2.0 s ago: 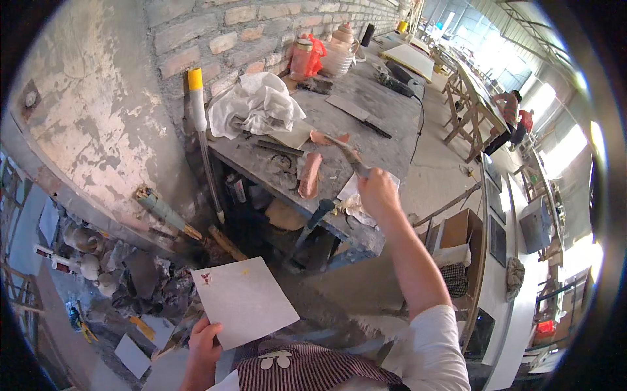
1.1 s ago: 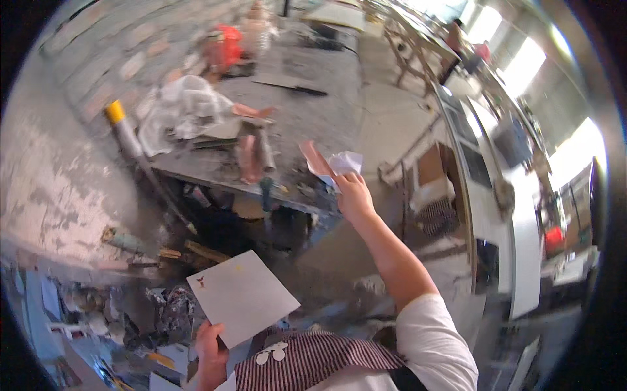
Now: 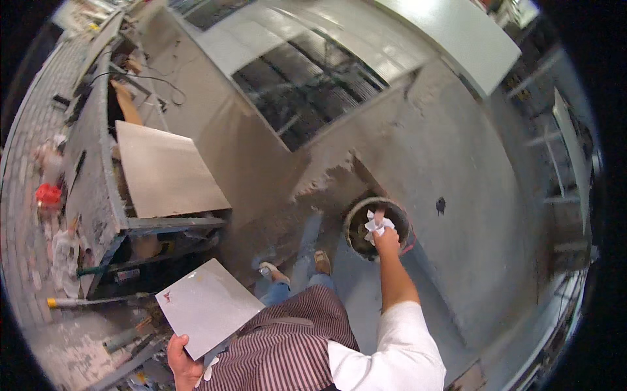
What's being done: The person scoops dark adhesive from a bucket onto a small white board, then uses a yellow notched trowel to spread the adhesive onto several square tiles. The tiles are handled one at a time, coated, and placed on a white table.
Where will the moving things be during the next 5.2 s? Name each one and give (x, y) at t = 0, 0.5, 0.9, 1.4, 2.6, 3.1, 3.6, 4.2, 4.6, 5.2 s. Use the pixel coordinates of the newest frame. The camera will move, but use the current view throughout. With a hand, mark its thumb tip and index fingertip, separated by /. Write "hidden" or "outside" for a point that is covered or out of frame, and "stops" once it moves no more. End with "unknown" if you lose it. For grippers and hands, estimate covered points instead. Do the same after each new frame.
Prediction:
white square mixing board with red mark: (209, 307) (224, 324) (212, 352) outside outside outside stops
left hand: (182, 337)/(187, 322) (217, 359)/(218, 344) (229, 373)/(231, 362) outside outside outside outside outside outside outside
right hand: (373, 232)/(384, 229) (360, 252)/(363, 247) (313, 318)/(312, 313) (328, 263)/(331, 255) (282, 346)/(280, 339) outside outside outside outside outside

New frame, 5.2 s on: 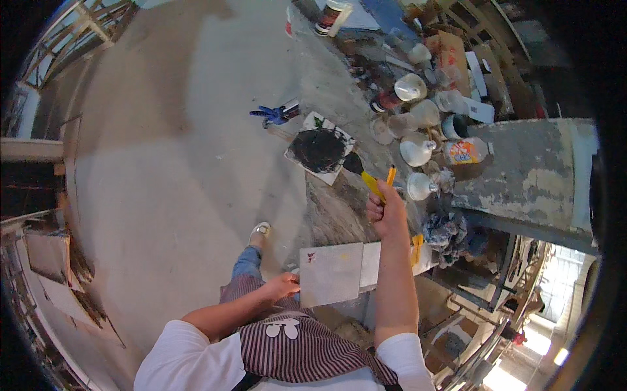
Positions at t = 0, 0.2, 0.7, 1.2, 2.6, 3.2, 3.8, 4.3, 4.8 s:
yellow-handled putty knife: (364, 175) (378, 202) (344, 296) (336, 311) (336, 300) (382, 303) (410, 291) (423, 251) (410, 248)
orange-yellow utility knife: (390, 179) (400, 204) (350, 308) (338, 320) (349, 300) (388, 305) (409, 301) (418, 258) (409, 247)
paste-crusted plastic cup: (391, 199) (391, 199) (391, 199) (391, 199) (391, 199) (391, 199) (395, 193) (397, 224) (397, 233)
left hand: (301, 288)/(302, 286) (299, 287)/(301, 286) (293, 287)/(295, 285) (289, 294)/(291, 292) (289, 295)/(292, 290) (352, 218)/(346, 196) (391, 199)/(377, 179) (368, 225)/(385, 202) (364, 235)/(386, 210)
right hand: (380, 182)/(371, 182) (394, 207)/(381, 207) (343, 309)/(344, 296) (333, 316)/(334, 302) (339, 297)/(336, 298) (372, 309)/(371, 304) (390, 304)/(390, 303) (400, 261)/(404, 259) (390, 248)/(390, 247)

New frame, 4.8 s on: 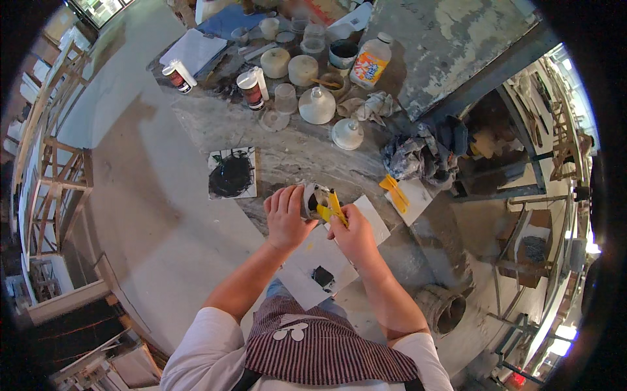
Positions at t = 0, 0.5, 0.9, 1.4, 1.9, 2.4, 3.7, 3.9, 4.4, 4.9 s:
yellow-handled putty knife: (322, 210) (333, 210) (344, 212) (324, 283) (328, 283) (343, 282) (326, 280) (324, 277) (324, 270) (322, 268)
orange-yellow utility knife: (337, 206) (358, 214) (371, 219) (335, 290) (333, 295) (355, 280) (333, 283) (331, 279) (324, 278) (322, 275)
paste-crusted plastic cup: (315, 201) (311, 200) (317, 204) (300, 186) stops
left hand: (312, 218)/(302, 186) (314, 214)/(297, 188) (319, 216)/(303, 192) (305, 196)/(284, 178) (285, 290)/(283, 288) (310, 293)/(310, 290) (317, 295)/(319, 295) stops
right hand: (332, 216)/(337, 214) (348, 224)/(345, 223) (361, 229)/(357, 230) (341, 299)/(341, 287) (339, 301)/(338, 289) (351, 287)/(351, 285) (331, 285)/(336, 277) (332, 285)/(336, 276) (330, 285)/(334, 276) (328, 285)/(331, 277)

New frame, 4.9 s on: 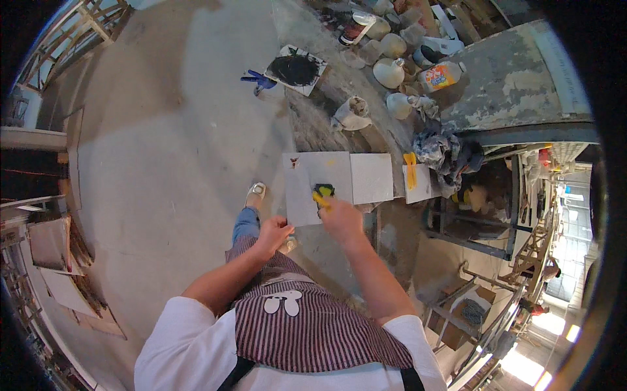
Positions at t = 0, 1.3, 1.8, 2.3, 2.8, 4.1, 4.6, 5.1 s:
white square mixing board with red mark: (318, 188) (347, 216) (402, 253) (428, 276) (449, 297) (483, 323) (499, 315) (495, 321)
yellow-handled putty knife: (325, 194) (351, 234) (389, 268) (420, 289) (434, 307) (479, 331) (474, 334) (478, 325)
orange-yellow utility knife: (320, 200) (370, 230) (407, 269) (429, 299) (423, 319) (475, 335) (474, 343) (480, 332)
left hand: (293, 227)/(293, 227) (297, 243)/(309, 220) (351, 265)/(363, 239) (391, 273)/(400, 256) (417, 287)/(423, 279) (473, 316)/(474, 310) (487, 308)/(490, 304) (483, 314)/(483, 308)
right hand: (324, 211)/(326, 208) (366, 238)/(356, 233) (399, 275)/(390, 268) (423, 302)/(420, 291) (423, 324)/(429, 318) (471, 338)/(473, 336) (474, 341)/(473, 336) (479, 332)/(477, 327)

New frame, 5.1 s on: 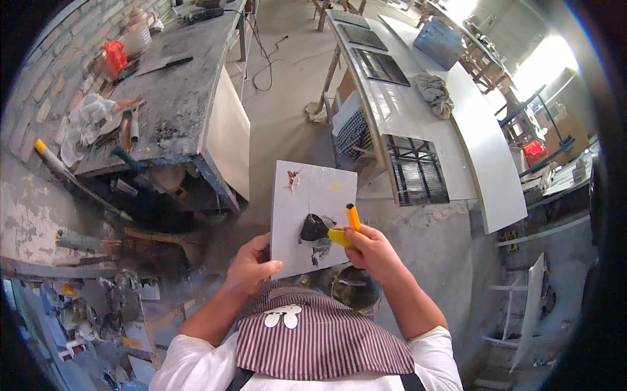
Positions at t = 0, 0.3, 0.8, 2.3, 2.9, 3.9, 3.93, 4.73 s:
white square mixing board with red mark: (313, 216) (299, 206) (286, 200) (256, 199) (254, 199) (251, 206) (251, 206) (266, 221)
yellow-handled putty knife: (329, 234) (318, 224) (304, 212) (305, 212) (282, 206) (301, 234) (301, 233) (309, 223)
orange-yellow utility knife: (354, 219) (332, 250) (310, 238) (327, 193) (291, 238) (325, 225) (327, 225) (327, 202)
left hand: (278, 266)/(285, 233) (268, 259)/(270, 227) (266, 255)/(261, 225) (238, 262)/(235, 228) (237, 254)/(234, 224) (236, 256)/(233, 228) (236, 256)/(234, 228) (228, 266)/(241, 235)
right hand: (350, 229)/(336, 230) (339, 255)/(331, 233) (324, 246)/(318, 225) (323, 207)/(311, 207) (300, 244)/(290, 216) (312, 235)/(312, 238) (313, 237)/(313, 240) (323, 220)/(315, 217)

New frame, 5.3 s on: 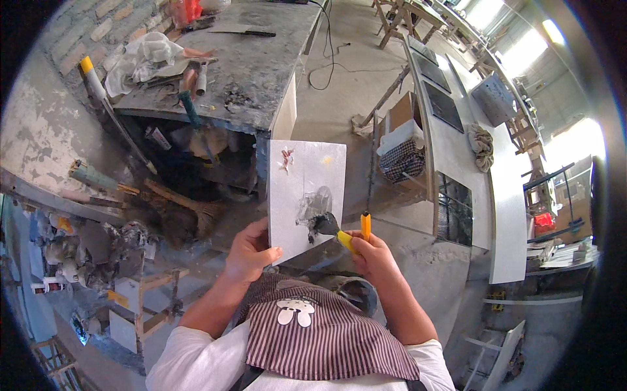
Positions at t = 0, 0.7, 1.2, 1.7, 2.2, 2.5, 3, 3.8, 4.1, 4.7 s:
white square mixing board with red mark: (307, 197) (288, 191) (291, 186) (299, 185) (295, 170) (299, 169) (313, 126) (271, 122) (255, 124) (260, 126)
yellow-handled putty knife: (339, 234) (321, 193) (319, 191) (335, 190) (320, 201) (350, 194) (355, 169) (287, 140) stops
orange-yellow utility knife: (365, 226) (346, 226) (337, 218) (359, 225) (327, 236) (388, 195) (381, 164) (366, 129) (360, 132) (309, 103)
left hand: (279, 251)/(280, 218) (264, 242)/(263, 210) (265, 239)/(266, 207) (267, 234)/(270, 202) (259, 216)/(266, 185) (260, 208)/(266, 180) (273, 174)/(278, 150) (228, 166)/(228, 158) (202, 171)/(206, 169) (156, 74)/(157, 85)
right hand: (353, 237)/(345, 233) (343, 231)/(340, 206) (337, 226)/(337, 199) (353, 230)/(352, 201) (333, 242)/(329, 214) (372, 202)/(355, 197) (371, 170)/(359, 171) (367, 133)/(364, 138) (365, 137)/(362, 138) (318, 112)/(313, 112)

